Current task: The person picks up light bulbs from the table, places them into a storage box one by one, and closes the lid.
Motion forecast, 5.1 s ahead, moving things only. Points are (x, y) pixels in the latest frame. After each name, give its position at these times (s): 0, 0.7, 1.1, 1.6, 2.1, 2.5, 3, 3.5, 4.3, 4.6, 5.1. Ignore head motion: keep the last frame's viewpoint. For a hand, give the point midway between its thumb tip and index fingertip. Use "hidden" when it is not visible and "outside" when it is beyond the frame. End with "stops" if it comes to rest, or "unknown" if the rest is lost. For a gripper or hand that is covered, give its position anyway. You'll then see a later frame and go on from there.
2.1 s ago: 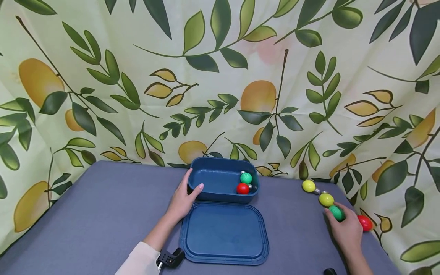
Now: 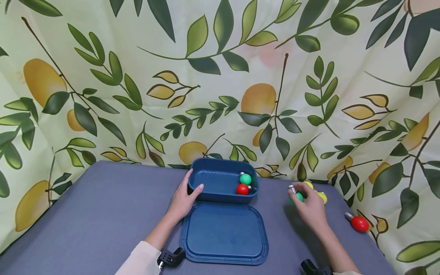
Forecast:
green light bulb: (298, 196) (258, 180) (249, 174) (243, 173) (237, 175) (235, 178) stops
right hand: (294, 188) (261, 171) (253, 167) (245, 167) (240, 169) (235, 170) (235, 173) stops

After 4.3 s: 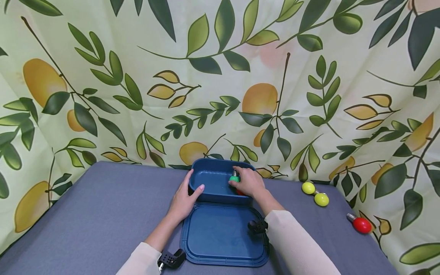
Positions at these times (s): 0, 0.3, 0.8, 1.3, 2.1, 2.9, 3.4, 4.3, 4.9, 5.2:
green light bulb: (234, 180) (235, 180) (233, 178) (225, 176) stops
right hand: (233, 176) (233, 176) (234, 175) (244, 173) (284, 176) (318, 187) (330, 192) (328, 197) (327, 201) (323, 200)

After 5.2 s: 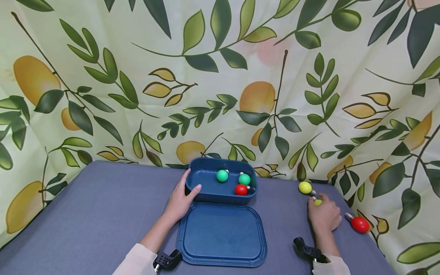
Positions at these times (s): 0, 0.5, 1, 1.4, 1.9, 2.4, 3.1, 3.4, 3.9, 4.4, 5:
yellow light bulb: (318, 202) (314, 201) (306, 199) (294, 197) (281, 190) (260, 177) (237, 172) stops
right hand: (321, 199) (316, 199) (305, 193) (300, 186) (288, 180) (266, 168) (240, 165) (237, 165) (236, 169) (239, 165) (281, 169)

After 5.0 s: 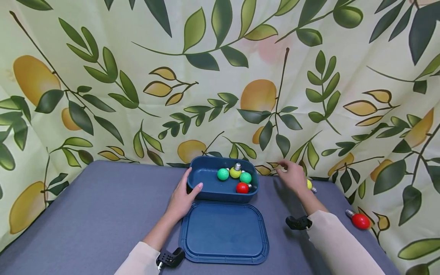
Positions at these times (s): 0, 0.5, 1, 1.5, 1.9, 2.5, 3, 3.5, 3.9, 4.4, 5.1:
yellow light bulb: (309, 185) (305, 181) (306, 184) (303, 186) (295, 187) (287, 188) (289, 187) (284, 188) (284, 190) (282, 191) (279, 192)
right hand: (282, 167) (305, 178) (309, 185) (306, 186) (298, 187) (291, 186) (291, 189) (287, 187) (284, 188) (285, 188) (289, 188)

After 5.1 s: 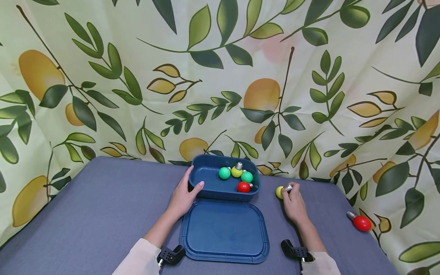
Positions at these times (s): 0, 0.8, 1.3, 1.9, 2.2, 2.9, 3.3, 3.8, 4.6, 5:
yellow light bulb: (281, 192) (281, 190) (281, 190) (280, 190) (278, 186) (260, 174) (241, 170) (225, 167) (216, 167) (218, 170)
right hand: (291, 188) (289, 185) (290, 182) (287, 182) (287, 178) (267, 165) (244, 164) (227, 161) (217, 161) (219, 163)

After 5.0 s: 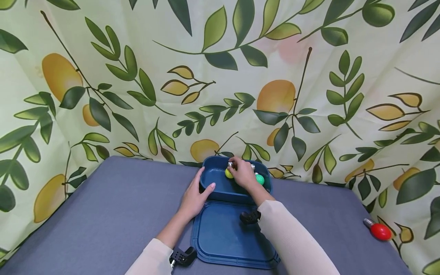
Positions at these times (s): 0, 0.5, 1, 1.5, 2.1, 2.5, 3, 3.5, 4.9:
red light bulb: (380, 231) (380, 231) (380, 231) (380, 231) (380, 231) (380, 231) (380, 231) hidden (358, 220)
right hand: (230, 165) (234, 164) (239, 161) (268, 164) (310, 179) (329, 191) (352, 200) (371, 213) (359, 215)

